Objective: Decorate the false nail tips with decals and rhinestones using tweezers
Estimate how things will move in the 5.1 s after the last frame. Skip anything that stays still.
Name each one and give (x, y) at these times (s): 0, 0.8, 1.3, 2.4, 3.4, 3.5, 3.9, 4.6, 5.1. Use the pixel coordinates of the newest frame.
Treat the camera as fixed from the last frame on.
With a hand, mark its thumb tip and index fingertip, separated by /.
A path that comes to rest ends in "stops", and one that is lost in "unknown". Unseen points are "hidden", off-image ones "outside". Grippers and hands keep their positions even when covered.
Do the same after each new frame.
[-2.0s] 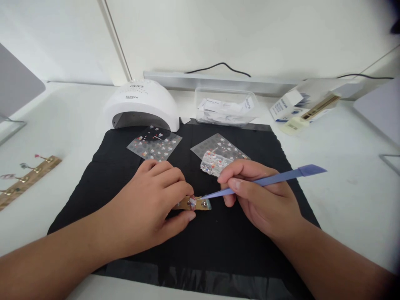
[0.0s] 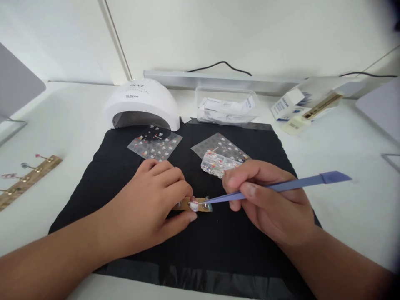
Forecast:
purple tweezers: (276, 188) (318, 162) (332, 163) (334, 160) (346, 160) (345, 160) (346, 160) stops
left hand: (188, 207)/(190, 204) (189, 201)/(208, 196) (191, 198)/(204, 195) (192, 198)/(207, 187) (189, 196)/(202, 188) (190, 196)/(202, 189) (195, 196)/(201, 183) (195, 196)/(206, 187) (193, 197)/(204, 187)
right hand: (238, 182)/(234, 187) (282, 145)/(285, 153) (293, 147)/(291, 151) (303, 146)/(301, 148) (328, 133)/(306, 145) (330, 133)/(307, 145) (327, 134)/(308, 145) (313, 139)/(309, 147) (314, 143)/(315, 146)

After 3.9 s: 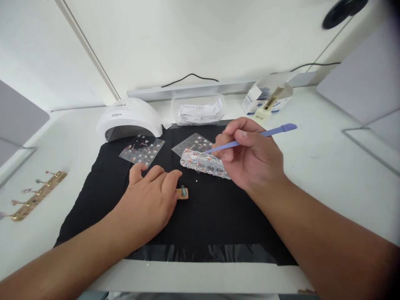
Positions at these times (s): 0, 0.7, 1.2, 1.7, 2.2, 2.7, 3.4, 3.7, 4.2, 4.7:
purple tweezers: (248, 140) (248, 139) (249, 139) (250, 140) (251, 139) (252, 139) (241, 148) (241, 148) (228, 161) (218, 166)
small silvery nail charm: hidden hidden hidden hidden hidden hidden (185, 171) (184, 172) (176, 185) (172, 189)
left hand: (174, 187)/(178, 176) (172, 187)/(181, 178) (172, 188)/(180, 179) (172, 189)/(181, 177) (171, 187)/(180, 176) (172, 187)/(179, 176) (168, 186)/(180, 176) (167, 186)/(180, 174) (170, 187)/(178, 171) (165, 199)/(170, 180)
right hand: (231, 125)/(229, 134) (229, 129)/(228, 135) (231, 132)/(229, 134) (227, 130)/(229, 134) (230, 128)/(229, 134) (231, 130)/(230, 134) (216, 144)/(215, 146) (215, 145)/(215, 146) (200, 162)/(196, 165) (192, 168)/(188, 171)

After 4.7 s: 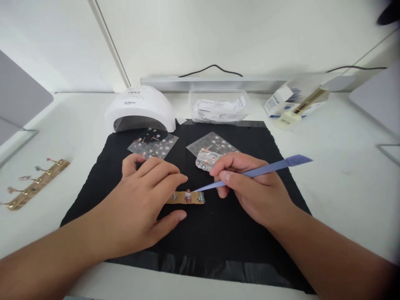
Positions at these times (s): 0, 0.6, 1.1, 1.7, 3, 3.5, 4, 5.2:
purple tweezers: (252, 174) (253, 175) (253, 175) (252, 174) (253, 175) (280, 160) (293, 155) (296, 152)
left hand: (180, 203)/(187, 183) (187, 201)/(189, 189) (189, 198)/(187, 194) (189, 201)/(188, 192) (182, 202)/(190, 202) (179, 192)/(192, 201) (174, 192)/(195, 202) (171, 189)/(191, 198)
right hand: (217, 172)/(213, 176) (218, 174)/(214, 177) (218, 173)/(213, 177) (216, 174)/(213, 177) (216, 175)/(211, 178) (239, 154)/(239, 157) (252, 143)/(251, 148) (259, 143)/(257, 143)

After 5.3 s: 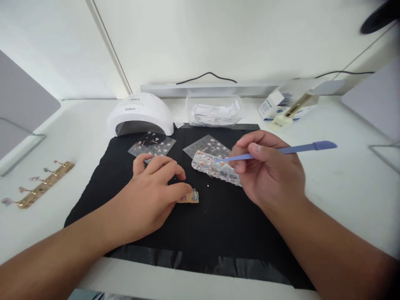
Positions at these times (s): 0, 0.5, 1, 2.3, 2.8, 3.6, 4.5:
purple tweezers: (274, 152) (276, 152) (276, 152) (255, 168) (291, 250) (269, 225) (274, 214)
clear cartoon decal sheet: (152, 145) (152, 145) (152, 148) (158, 145) (165, 166) (170, 175) (174, 174)
left hand: (168, 188)/(187, 194) (171, 190)/(185, 197) (141, 149)/(145, 144) (144, 143)/(146, 125) (144, 167)/(136, 150) (165, 191)/(160, 161) (163, 194)/(154, 156)
right hand: (245, 145)/(241, 145) (244, 145)/(240, 145) (244, 146)/(241, 146) (228, 156)/(220, 161) (251, 252)/(228, 234) (246, 217)/(229, 206) (242, 194)/(227, 189)

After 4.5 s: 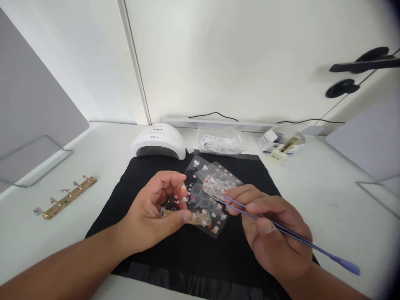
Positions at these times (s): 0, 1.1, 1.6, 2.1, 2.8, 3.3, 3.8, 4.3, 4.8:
purple tweezers: (283, 230) (273, 243) (277, 228) (284, 225) (273, 245) (271, 243) (266, 238) (266, 235) (265, 234)
clear cartoon decal sheet: (201, 196) (213, 188) (217, 188) (221, 187) (215, 194) (211, 192) stops
left hand: (189, 212)/(187, 180) (188, 209)/(191, 187) (185, 202)/(192, 190) (172, 179)/(179, 172) (191, 210)/(199, 194) (191, 203)/(195, 195) stops
right hand: (258, 215)/(248, 210) (243, 234)/(233, 225) (256, 218)/(246, 211) (261, 213)/(254, 207) (253, 247)/(240, 230) (238, 237)/(230, 225) (235, 233)/(225, 221) (239, 231)/(226, 221) (235, 227)/(225, 220)

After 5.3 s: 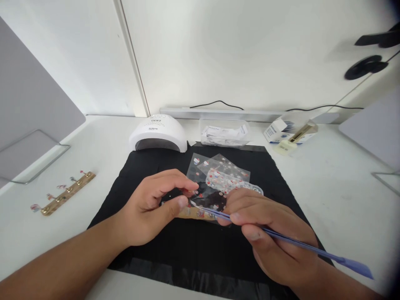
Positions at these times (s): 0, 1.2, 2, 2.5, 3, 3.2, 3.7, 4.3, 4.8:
purple tweezers: (278, 236) (262, 205) (237, 183) (228, 183) stops
clear cartoon decal sheet: (206, 188) (181, 172) stops
left hand: (187, 197)/(203, 191) (166, 166)/(169, 152) (183, 222)/(187, 205) (184, 216)/(188, 210) (183, 214)/(188, 210) (184, 215)/(188, 210) (183, 215)/(188, 210) (183, 215)/(189, 207) (180, 213)/(189, 218)
right hand: (239, 226)/(228, 223) (240, 195)/(232, 201) (216, 182)/(217, 185) (210, 182)/(212, 186) (208, 183)/(209, 187) stops

